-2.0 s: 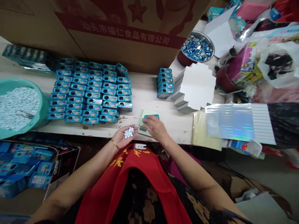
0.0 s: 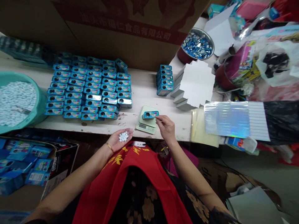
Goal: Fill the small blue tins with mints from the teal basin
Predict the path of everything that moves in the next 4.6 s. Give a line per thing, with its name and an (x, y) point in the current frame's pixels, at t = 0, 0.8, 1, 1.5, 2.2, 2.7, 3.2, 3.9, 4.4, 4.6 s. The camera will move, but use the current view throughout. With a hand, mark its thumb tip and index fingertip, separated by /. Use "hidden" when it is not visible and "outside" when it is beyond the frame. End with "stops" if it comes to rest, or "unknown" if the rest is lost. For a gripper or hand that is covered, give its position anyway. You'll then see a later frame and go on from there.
handful of white mints: (123, 136) (115, 137) (115, 137) (109, 136) (106, 137) (115, 133) (121, 139) (128, 136) (127, 134) (125, 134)
small blue tin: (150, 115) (150, 115) (151, 115) (148, 115) (124, 107) stops
small blue tin: (165, 89) (165, 89) (165, 89) (165, 89) (166, 89) (148, 112) (149, 115) stops
left hand: (126, 131)/(129, 128) (117, 132)/(120, 129) (116, 132)/(119, 129) (111, 131)/(114, 128) (107, 132)/(110, 128) (116, 128)/(119, 125) (125, 130)/(128, 130) (131, 129)/(133, 129) (130, 128)/(134, 126) (128, 128)/(132, 127)
right hand: (158, 120)/(155, 117) (158, 120)/(159, 109) (155, 120)/(155, 109) (151, 119)/(150, 110) (161, 93)/(161, 89) (152, 114)/(150, 114) (126, 138)/(123, 135) (134, 134)/(131, 133) (149, 115)/(145, 114) (155, 114)/(151, 113)

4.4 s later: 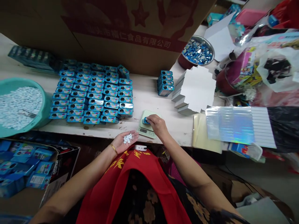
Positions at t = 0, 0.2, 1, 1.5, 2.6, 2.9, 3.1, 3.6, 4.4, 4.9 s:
handful of white mints: (128, 139) (126, 138) (113, 144) (109, 142) (128, 136) (127, 142) (126, 144) (132, 136) (126, 139) (121, 141)
small blue tin: (148, 121) (148, 121) (147, 122) (125, 118) stops
small blue tin: (166, 90) (166, 90) (166, 90) (166, 90) (150, 120) stops
left hand: (130, 133)/(134, 131) (129, 133)/(133, 131) (115, 138)/(118, 136) (111, 136)/(113, 134) (129, 130)/(133, 129) (130, 135)/(134, 135) (130, 137)/(133, 137) (134, 130)/(139, 130) (128, 134)/(132, 132) (123, 137)/(127, 133)
right hand: (149, 120)/(145, 119) (155, 119)/(152, 118) (148, 125)/(147, 119) (156, 100)/(155, 94) (147, 131)/(147, 122) (131, 145)/(129, 140) (132, 145)/(129, 142) (144, 134)/(140, 129) (151, 120)/(148, 117) (164, 123)/(164, 119)

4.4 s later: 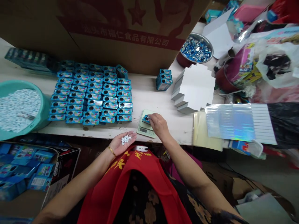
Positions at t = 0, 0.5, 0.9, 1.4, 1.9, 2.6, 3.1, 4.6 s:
handful of white mints: (126, 139) (121, 141) (120, 143) (128, 143) (125, 138) (123, 141) (123, 139) (110, 139)
left hand: (128, 134)/(132, 132) (123, 137)/(127, 133) (123, 140)/(127, 133) (131, 140)/(137, 133) (129, 135)/(134, 128) (126, 135)/(130, 132) (125, 134)/(129, 132) (113, 132)/(114, 131)
right hand: (150, 120)/(148, 117) (164, 122)/(163, 118) (152, 125)/(152, 118) (134, 141)/(131, 139) (152, 118)/(149, 117) (157, 120)/(154, 117) (154, 118)/(151, 117) (164, 84)/(163, 81)

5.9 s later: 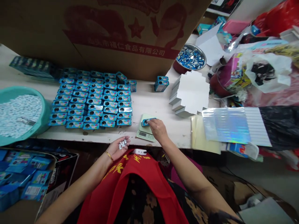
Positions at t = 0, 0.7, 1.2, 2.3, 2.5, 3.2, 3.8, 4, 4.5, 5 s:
handful of white mints: (123, 144) (127, 152) (128, 150) (127, 149) (128, 140) (127, 144) (125, 146) (125, 145) (127, 149) (125, 150)
left hand: (125, 138)/(128, 137) (131, 144)/(133, 145) (132, 144)/(137, 143) (131, 140)/(132, 141) (132, 132)/(139, 132) (130, 137)/(135, 135) (127, 142)/(129, 138) (127, 141)/(129, 138) (133, 142)/(135, 139) (135, 148)/(138, 145)
right hand: (151, 124)/(148, 121) (132, 153)/(130, 150) (144, 134)/(141, 133) (133, 148)/(130, 145) (144, 129)/(141, 127) (138, 143)/(134, 143) (153, 126)/(148, 124) (147, 124)/(142, 122) (147, 138)/(143, 134) (143, 143)/(140, 142)

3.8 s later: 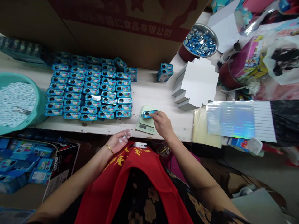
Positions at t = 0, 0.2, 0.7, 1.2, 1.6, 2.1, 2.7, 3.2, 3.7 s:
handful of white mints: (124, 138) (124, 138) (126, 142) (124, 142) (123, 142) (104, 144) (105, 144) (122, 134) (128, 140)
small blue tin: (149, 114) (149, 114) (149, 114) (149, 114) (148, 114) (135, 82) stops
small blue tin: (165, 74) (165, 74) (165, 74) (165, 74) (165, 74) (165, 74) (160, 80) (150, 115) (150, 115)
left hand: (126, 135)/(129, 131) (126, 133)/(128, 130) (132, 135)/(135, 131) (134, 141)/(138, 138) (128, 137)/(131, 134) (108, 136)/(109, 133) (109, 136)/(111, 133) (123, 125)/(128, 125) (128, 138)/(130, 135)
right hand: (154, 118)/(148, 116) (148, 117)/(142, 114) (147, 131)/(143, 127) (143, 136)/(139, 134) (150, 118)/(149, 109) (139, 83)/(138, 78) (162, 80)/(162, 80) (135, 128)/(135, 124) (136, 140)/(132, 139)

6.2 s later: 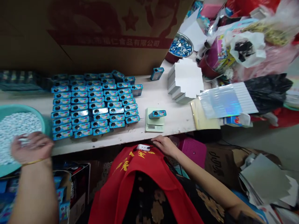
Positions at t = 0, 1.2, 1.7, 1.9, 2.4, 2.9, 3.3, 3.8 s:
handful of white mints: (24, 141) (145, 151) (147, 153) (146, 153) (152, 145) (149, 138) (134, 151) (129, 148)
left hand: (42, 136)/(51, 139) (143, 142)/(145, 143) (145, 146)/(146, 146) (145, 146)/(147, 145) (150, 138)/(152, 136) (149, 133)/(152, 129) (133, 145)/(134, 139) (128, 144)/(128, 138)
right hand: (153, 143)/(150, 142) (162, 114)/(156, 114) (167, 154)/(160, 157) (173, 132)/(168, 131) (160, 138)/(155, 137) (164, 115)/(160, 113) (169, 118)/(167, 105) (162, 120)/(159, 107)

